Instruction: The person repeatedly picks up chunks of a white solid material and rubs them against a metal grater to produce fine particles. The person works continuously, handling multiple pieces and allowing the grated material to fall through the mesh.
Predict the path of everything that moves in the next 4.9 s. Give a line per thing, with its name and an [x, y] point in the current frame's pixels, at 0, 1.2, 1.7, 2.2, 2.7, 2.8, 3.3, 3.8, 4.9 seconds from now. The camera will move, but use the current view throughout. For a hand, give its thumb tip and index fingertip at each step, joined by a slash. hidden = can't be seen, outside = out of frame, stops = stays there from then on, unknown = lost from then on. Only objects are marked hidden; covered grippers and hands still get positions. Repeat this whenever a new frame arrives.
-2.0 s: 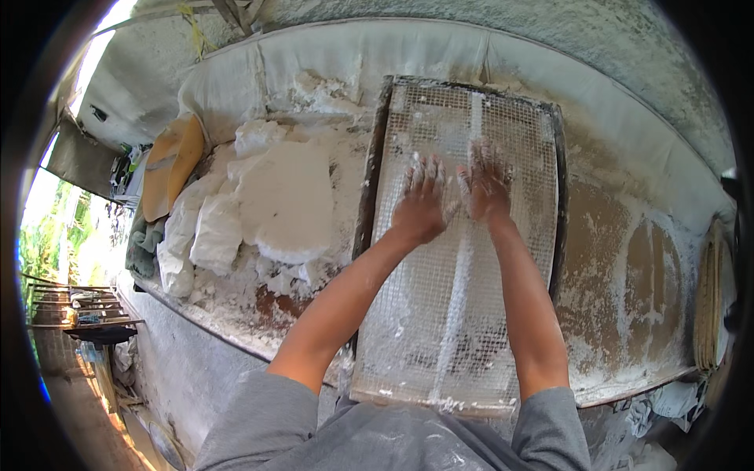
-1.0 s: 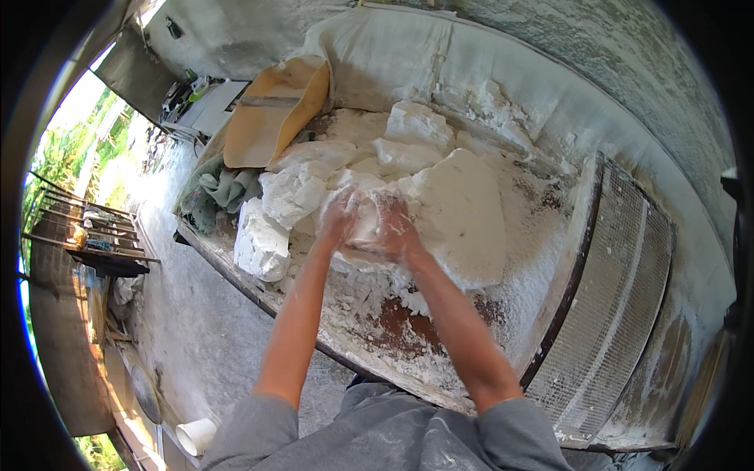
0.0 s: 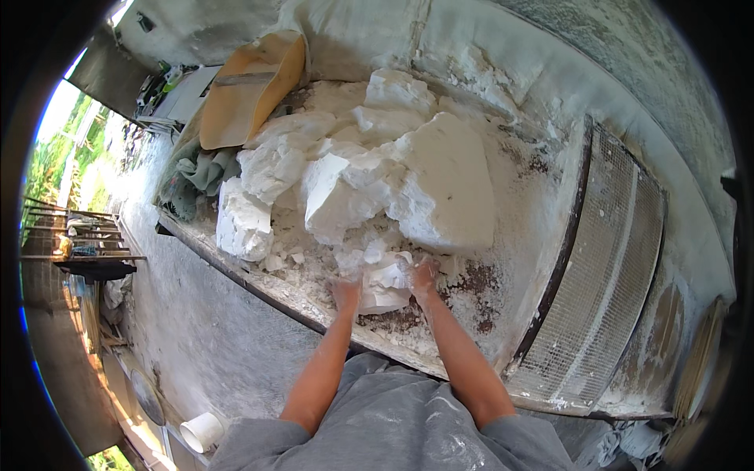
white starch chunk: [384, 286] [574, 293] [578, 304] [597, 250] [598, 271] [595, 263] [607, 187] [589, 251] [565, 356]
left hand: [360, 269]/[326, 263] [571, 274]/[554, 250] [575, 261]/[562, 254] [592, 222]/[587, 202] [590, 276]/[589, 255] [594, 276]/[592, 247] [610, 191]/[607, 164] [590, 266]/[589, 233] [602, 202]/[596, 182]
right hand: [393, 258]/[416, 253] [604, 288]/[605, 280] [605, 296]/[608, 286] [605, 241]/[618, 240] [602, 276]/[614, 274] [599, 264]/[613, 259] [600, 184]/[604, 170] [591, 252]/[601, 240] [593, 200]/[603, 182]

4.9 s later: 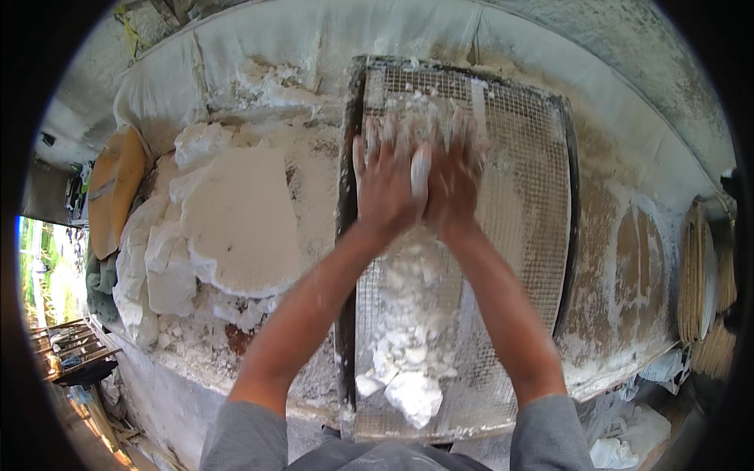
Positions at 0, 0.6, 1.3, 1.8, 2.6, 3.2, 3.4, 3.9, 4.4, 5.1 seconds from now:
white starch chunk: [413, 396] [413, 396] [413, 396] [417, 400] [408, 349] [405, 324] [405, 324] hidden hidden hidden
left hand: [424, 162]/[411, 137] [420, 300]/[418, 262] [439, 115]/[410, 86] [417, 400]/[402, 352] [412, 387]/[406, 351] [445, 144]/[408, 115] [438, 267]/[409, 204] [429, 276]/[414, 229] [431, 291]/[410, 243] [444, 182]/[415, 132]
right hand: [420, 164]/[432, 130] [413, 285]/[410, 250] [419, 138]/[425, 112] [403, 412]/[428, 380] [411, 372]/[421, 340] [417, 168]/[423, 132] [407, 251]/[413, 210] [404, 256]/[421, 222] [399, 284]/[411, 247] [418, 200]/[420, 155]

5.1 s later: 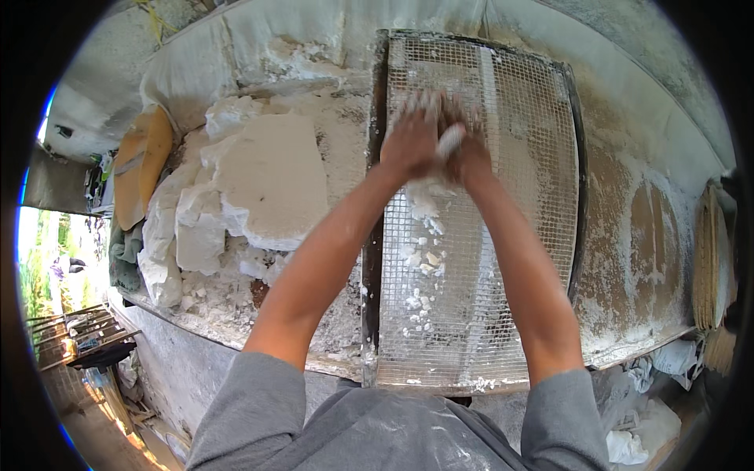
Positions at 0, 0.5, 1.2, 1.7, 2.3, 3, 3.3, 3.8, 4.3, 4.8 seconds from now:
handful of small white starch lumps: [253, 261] [253, 261] [253, 261] [253, 261] [259, 270] [277, 266] [279, 268] [307, 282] [305, 281] [431, 262]
left hand: [461, 131]/[434, 91] [450, 286]/[425, 237] [419, 312]/[400, 262] [216, 195]/[213, 193] [246, 259]/[227, 250] [266, 267]/[252, 258] [269, 266]/[255, 260] [289, 275]/[284, 261] [305, 291]/[303, 272] [422, 270]/[413, 234]
right hand: [438, 154]/[439, 114] [407, 263]/[430, 232] [388, 277]/[404, 242] [272, 258]/[276, 228] [271, 246]/[275, 261] [309, 246]/[334, 238] [302, 247]/[327, 241] [303, 256]/[317, 243] [306, 258]/[305, 261] [457, 261]/[459, 235]

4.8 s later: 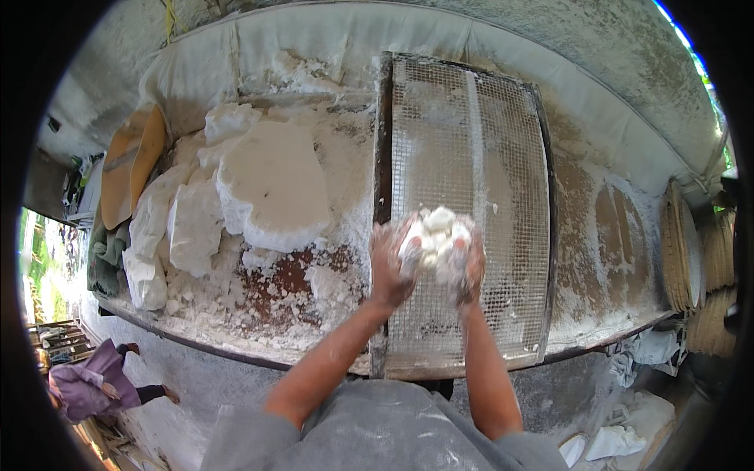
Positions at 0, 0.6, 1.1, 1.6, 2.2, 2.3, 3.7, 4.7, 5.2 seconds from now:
handful of small white starch lumps: [435, 240] [423, 135] [431, 202] [427, 174] [426, 234] [426, 234] hidden hidden hidden
left hand: [428, 245]/[418, 217] [434, 123]/[419, 107] [443, 203]/[428, 172] [447, 149]/[427, 120] [440, 136]/[423, 118] [442, 121]/[424, 105] [450, 235]/[428, 188] [404, 273]/[404, 253] [407, 282]/[408, 264]
right hand: [458, 235]/[455, 219] [425, 133]/[429, 112] [433, 205]/[434, 182] [428, 153]/[433, 128] [428, 145]/[436, 121] [428, 134]/[435, 112] [414, 216]/[420, 182] [400, 115]/[423, 87] [397, 112]/[421, 84]

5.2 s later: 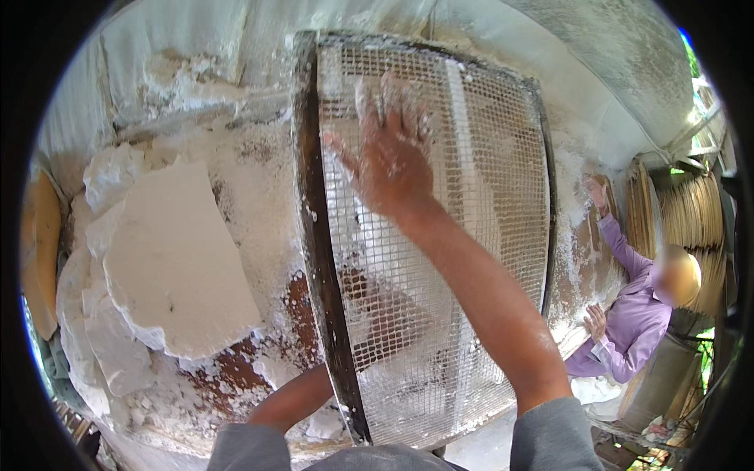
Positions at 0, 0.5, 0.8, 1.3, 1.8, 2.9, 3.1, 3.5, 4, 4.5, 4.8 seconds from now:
flat-sided white starch block: hidden hidden hidden hidden hidden hidden hidden hidden [225, 311] [251, 369] [227, 367]
left hand: [367, 328]/[363, 305] [361, 310]/[360, 289] [331, 279]/[326, 258] [310, 256]/[304, 242] [330, 289]/[327, 268] [310, 359]/[304, 339] [301, 366]/[284, 350] [254, 385]/[229, 377] [189, 303]/[174, 275] [213, 349]/[182, 320] [201, 367]/[205, 352]
right hand: [329, 143]/[369, 84] [325, 161]/[365, 93] [325, 163]/[363, 92] [439, 188]/[455, 131] [442, 179]/[457, 128] [439, 175]/[456, 129] [419, 231]/[442, 185] [272, 397]/[264, 366] [250, 272]/[265, 262] [292, 332]/[281, 332] [220, 374]/[230, 343]

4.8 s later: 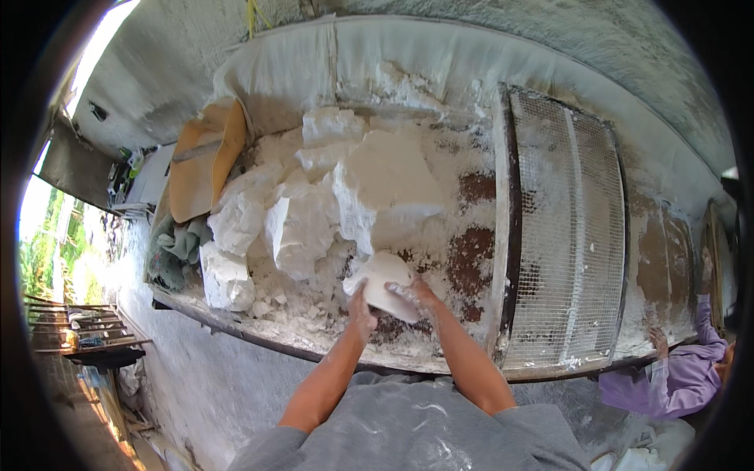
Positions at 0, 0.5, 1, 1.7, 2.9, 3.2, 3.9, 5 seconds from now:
flat-sided white starch block: [386, 286] [506, 270] [542, 205] [542, 198] [531, 149] [546, 221] [538, 170] [545, 235]
left hand: [364, 279]/[363, 277] [486, 250]/[481, 219] [537, 209]/[514, 180] [529, 175]/[519, 160] [534, 132]/[523, 121] [552, 220]/[534, 178] [554, 180]/[533, 149] [550, 238]/[540, 205]
right hand: [387, 281]/[396, 270] [524, 251]/[542, 222] [541, 216]/[563, 202] [553, 195]/[561, 196] [540, 150]/[542, 146] [552, 213]/[560, 198] [534, 173]/[528, 156] [548, 233]/[549, 208]

